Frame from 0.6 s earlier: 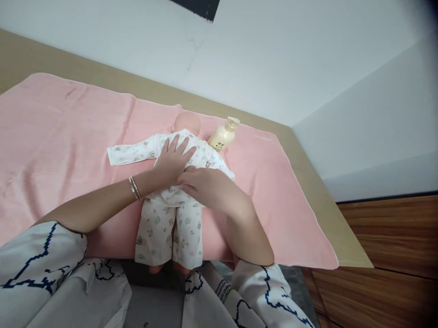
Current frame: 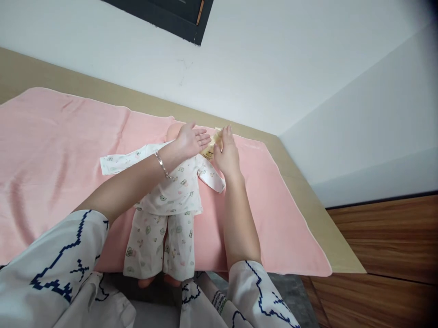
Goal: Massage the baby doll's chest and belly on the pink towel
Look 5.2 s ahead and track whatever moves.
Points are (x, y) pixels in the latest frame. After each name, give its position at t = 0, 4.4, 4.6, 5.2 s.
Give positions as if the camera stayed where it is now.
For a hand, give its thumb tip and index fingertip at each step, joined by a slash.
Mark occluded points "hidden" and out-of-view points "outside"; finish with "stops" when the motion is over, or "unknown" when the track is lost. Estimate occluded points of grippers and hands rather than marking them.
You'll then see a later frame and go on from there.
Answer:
left hand: (196, 122)/(209, 130) (162, 190)/(214, 151) (158, 147)/(184, 130) (162, 148)/(171, 143)

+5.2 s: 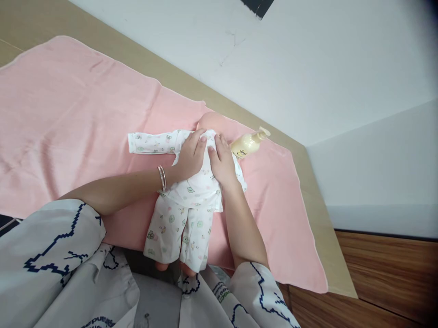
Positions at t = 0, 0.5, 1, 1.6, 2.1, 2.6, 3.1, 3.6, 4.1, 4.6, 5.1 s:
left hand: (205, 136)/(208, 131) (206, 137)/(209, 133) (207, 137)/(209, 134) (207, 145)/(212, 140) (206, 151)/(212, 141) (205, 141)/(210, 139) (207, 141)/(211, 140) (207, 146)/(213, 142) (207, 147)/(212, 141) (207, 154)/(209, 141) (207, 152)/(205, 136)
right hand: (209, 147)/(211, 136) (209, 150)/(214, 137) (210, 151)/(214, 140) (202, 158)/(203, 143) (215, 148)/(216, 138) (206, 157)/(212, 146) (206, 154)/(210, 143) (204, 158)/(210, 145) (210, 153)/(217, 143) (215, 149)/(216, 139) (213, 152)/(216, 143)

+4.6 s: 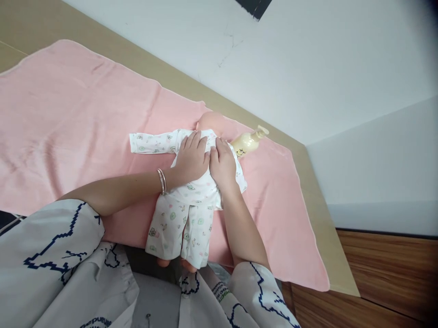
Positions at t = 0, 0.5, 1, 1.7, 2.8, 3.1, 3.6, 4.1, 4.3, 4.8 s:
baby doll in white patterned pajamas: (193, 187) (193, 185) (192, 182) (194, 182) (193, 182) (193, 182) (193, 181) stops
left hand: (207, 152)/(208, 140) (207, 150)/(205, 135) (204, 144)/(201, 133) (205, 152)/(200, 141) (207, 151)/(206, 138) (206, 147)/(207, 135) (209, 153)/(209, 143) (210, 154)/(202, 144) (210, 154)/(202, 145) (205, 144)/(202, 132)
right hand: (214, 147)/(216, 138) (213, 150)/(215, 142) (213, 154)/(214, 144) (214, 150)/(211, 141) (212, 150)/(215, 136) (212, 152)/(211, 146) (215, 148)/(210, 148) (219, 147)/(211, 151) (218, 147)/(212, 144) (215, 145)/(212, 145)

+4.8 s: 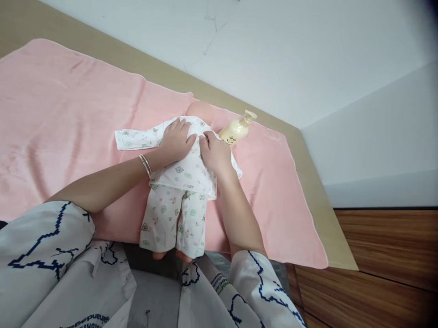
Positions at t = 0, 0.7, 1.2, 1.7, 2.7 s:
left hand: (193, 136)/(190, 124) (194, 140)/(195, 131) (195, 148)/(198, 137) (196, 150)/(201, 138) (184, 133)/(188, 114)
right hand: (201, 136)/(200, 136) (201, 140)/(201, 130) (201, 138)/(203, 128) (204, 140)/(198, 134) (201, 136)/(197, 121)

